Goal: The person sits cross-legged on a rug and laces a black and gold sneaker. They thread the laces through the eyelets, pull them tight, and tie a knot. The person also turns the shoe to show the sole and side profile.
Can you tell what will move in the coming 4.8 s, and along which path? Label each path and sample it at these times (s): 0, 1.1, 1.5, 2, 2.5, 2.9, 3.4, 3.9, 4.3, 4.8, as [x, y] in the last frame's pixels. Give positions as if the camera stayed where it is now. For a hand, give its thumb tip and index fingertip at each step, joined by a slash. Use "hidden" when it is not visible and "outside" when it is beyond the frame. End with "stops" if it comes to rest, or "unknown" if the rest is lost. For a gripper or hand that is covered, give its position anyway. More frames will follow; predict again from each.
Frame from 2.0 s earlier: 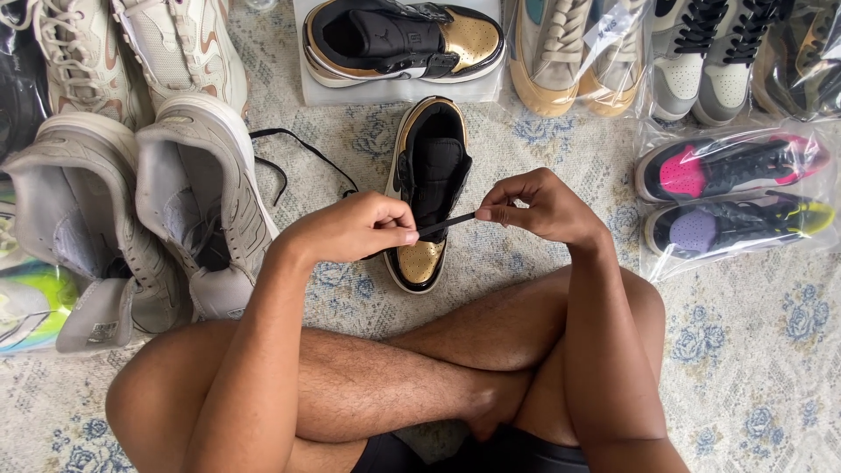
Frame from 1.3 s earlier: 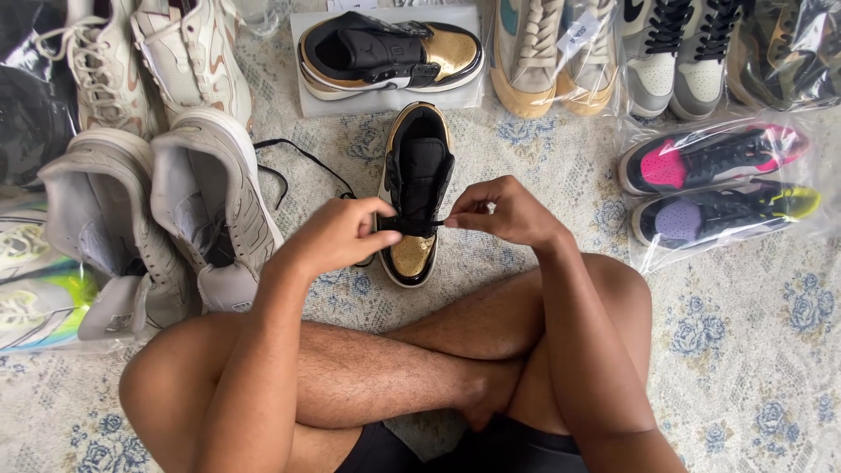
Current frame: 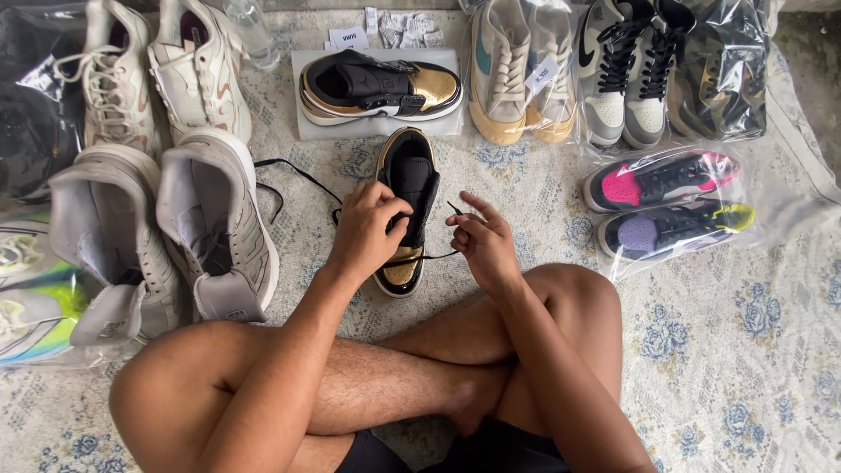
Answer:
black and gold sneaker: [406, 208] [401, 206] [405, 206] [407, 192] [410, 189] [409, 187] [416, 192] [407, 197] [410, 193] [410, 188]
black shoelace: [427, 256] [426, 236] [428, 252] [432, 249] [433, 249] [434, 248] [447, 250] [432, 258] [451, 234] [452, 203]
left hand: [404, 220]/[406, 215] [406, 210]/[372, 159] [397, 208]/[374, 159] [413, 212]/[388, 136] [412, 215]/[395, 136] [407, 206]/[391, 134] [416, 203]/[387, 137] [412, 207]/[383, 143] [423, 204]/[419, 208] [455, 214]/[450, 217]
right hand: [463, 220]/[460, 195] [417, 210]/[425, 203] [431, 215]/[425, 208] [445, 215]/[439, 211] [448, 218]/[441, 216] [446, 216]/[441, 214] [454, 210]/[449, 200] [436, 212]/[436, 199] [473, 213]/[449, 188] [456, 199]/[447, 190]

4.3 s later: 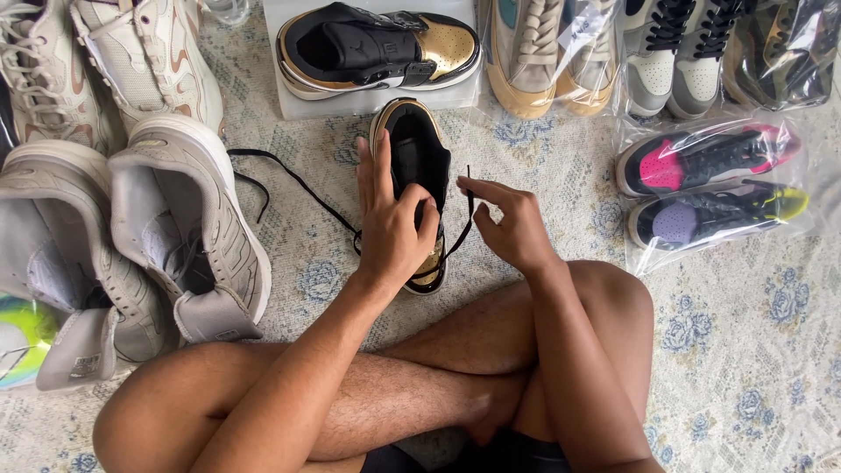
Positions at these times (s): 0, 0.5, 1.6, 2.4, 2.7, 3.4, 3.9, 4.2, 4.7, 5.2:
black shoelace: [463, 234] [465, 203] [463, 243] [458, 244] [455, 241] [445, 264] [456, 255] [458, 244] [408, 220] [394, 220]
left hand: [429, 200]/[425, 204] [470, 218]/[462, 220] [430, 219]/[441, 211] [430, 224]/[439, 204] [429, 223]/[438, 212] [429, 224]/[438, 214] [420, 220]/[432, 209] [420, 223]/[431, 212] [380, 217]/[396, 207] [348, 223]/[363, 212]
right hand: [489, 209]/[461, 179] [470, 198]/[460, 190] [460, 213]/[465, 207] [448, 216]/[452, 216] [462, 227]/[452, 212] [446, 214]/[442, 197] [449, 210]/[444, 197] [456, 207]/[448, 199] stops

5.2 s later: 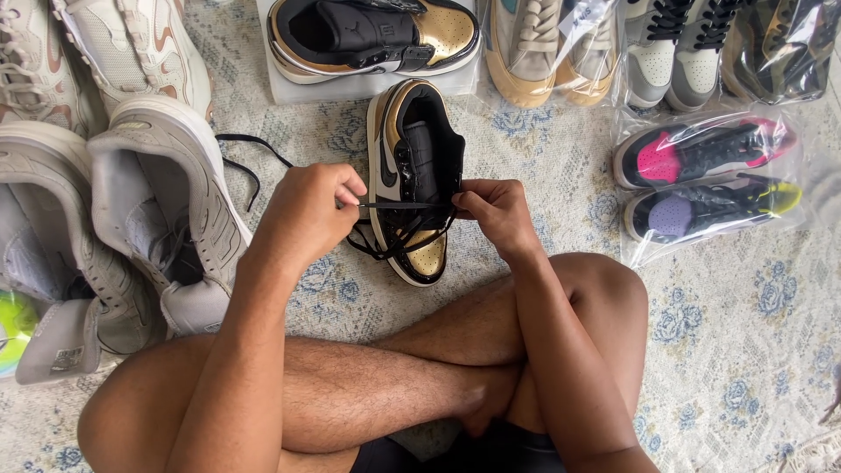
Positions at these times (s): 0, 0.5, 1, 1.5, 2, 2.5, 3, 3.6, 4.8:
black shoelace: [394, 210] [440, 216] [441, 216] [439, 217] [439, 221] [438, 223] [438, 222] [435, 224] [426, 228]
left hand: [347, 213]/[362, 202] [428, 213]/[430, 198] [430, 212]/[428, 206] [429, 206]/[426, 205] [424, 204]/[423, 204] [425, 209]/[424, 206] [428, 212]/[425, 208] [424, 212]/[421, 209] [405, 248]/[404, 252]
right hand: [458, 198]/[451, 188] [448, 211]/[451, 187] [447, 213]/[450, 206] [447, 209]/[449, 213] [443, 212]/[451, 213] [451, 206]/[441, 220] [449, 221]/[448, 216] [443, 217]/[441, 230] [447, 236]/[422, 221]

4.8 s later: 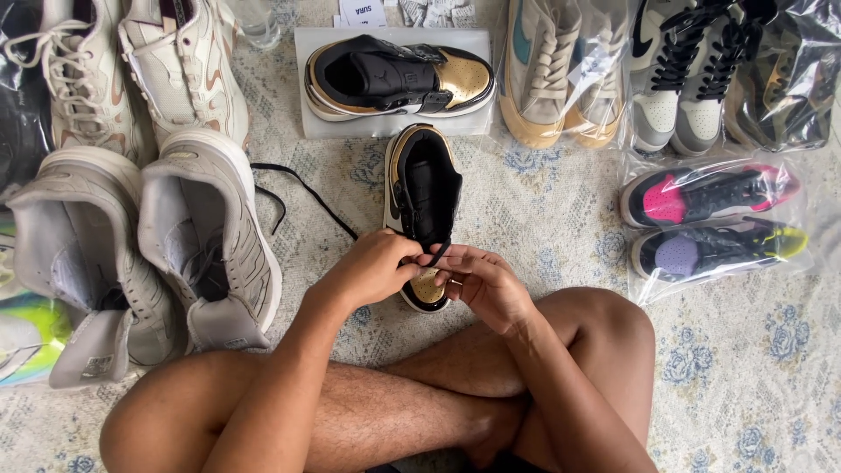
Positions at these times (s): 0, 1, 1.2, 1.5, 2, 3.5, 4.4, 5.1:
black shoelace: [438, 254] [419, 248] [417, 255] [428, 274] [471, 254] [476, 233] stops
left hand: [416, 272]/[415, 275] [370, 262]/[366, 277] [376, 282]/[366, 299] [400, 301]/[398, 314] [474, 266]/[469, 276] [424, 266]/[412, 271] [440, 325]/[439, 326] [432, 244]/[439, 232]
right hand: [457, 261]/[434, 247] [473, 232]/[468, 237] [472, 233]/[466, 239] [476, 224]/[465, 232] [478, 248]/[469, 260] [600, 207]/[590, 219] [601, 199]/[590, 211] [602, 196]/[592, 208]

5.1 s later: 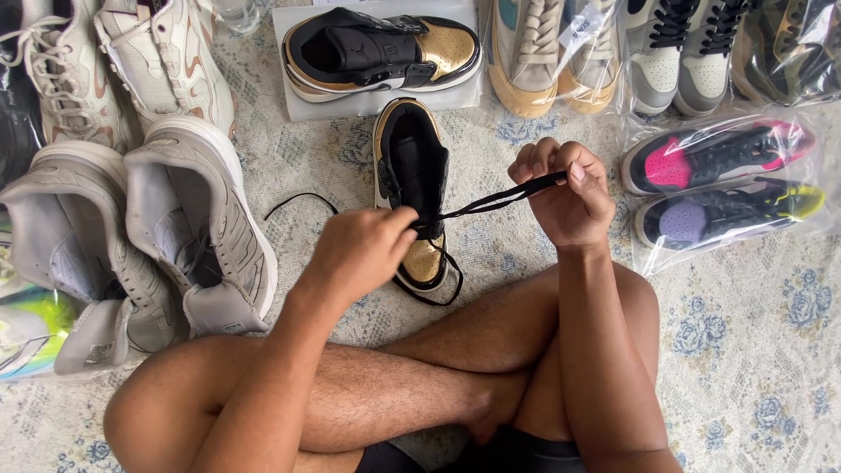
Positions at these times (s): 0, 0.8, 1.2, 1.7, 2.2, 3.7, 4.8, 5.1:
black shoelace: [453, 214] [435, 215] [430, 218] [435, 215] [432, 220] [434, 226] stops
left hand: [407, 230]/[415, 217] [398, 228]/[394, 222] [388, 227]/[387, 222] [382, 222]/[384, 223] [366, 230]/[350, 243] [410, 215]/[414, 214] stops
right hand: [575, 169]/[567, 183] [579, 180]/[566, 192] [583, 189]/[572, 201] [580, 200]/[574, 206] [563, 200]/[564, 212] [449, 229]/[443, 217] [436, 225]/[437, 230] [437, 222]/[435, 215]

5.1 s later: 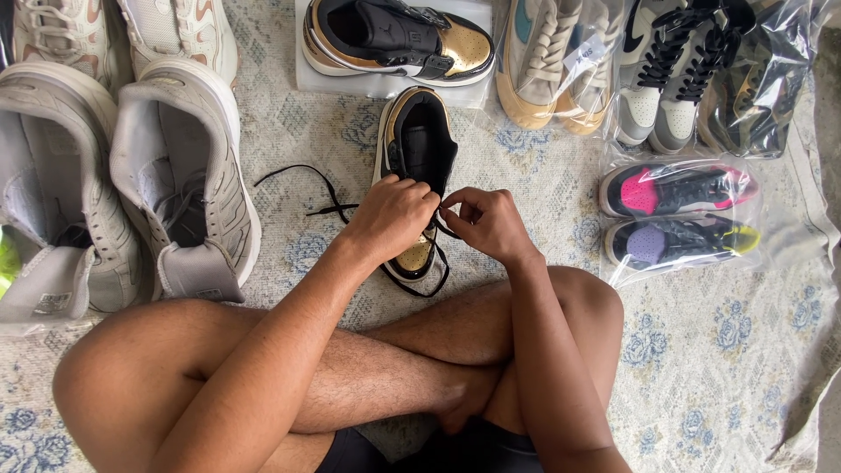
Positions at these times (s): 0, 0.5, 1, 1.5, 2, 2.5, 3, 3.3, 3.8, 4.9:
left hand: [421, 206]/[421, 211] [423, 207]/[421, 211] [420, 207]/[422, 212] [422, 209]/[417, 209] [403, 201]/[402, 200] [401, 200]/[399, 201] [391, 191]/[391, 200] [416, 207]/[422, 204] [422, 213]/[425, 210] [416, 216]/[409, 215]
right hand: [448, 216]/[447, 209] [448, 211]/[442, 218] [444, 211]/[443, 222] [442, 212]/[447, 223] [497, 180]/[502, 206] [495, 180]/[516, 209] [493, 183]/[514, 216] [484, 187]/[510, 221] [485, 189]/[509, 222] [474, 190]/[501, 221]

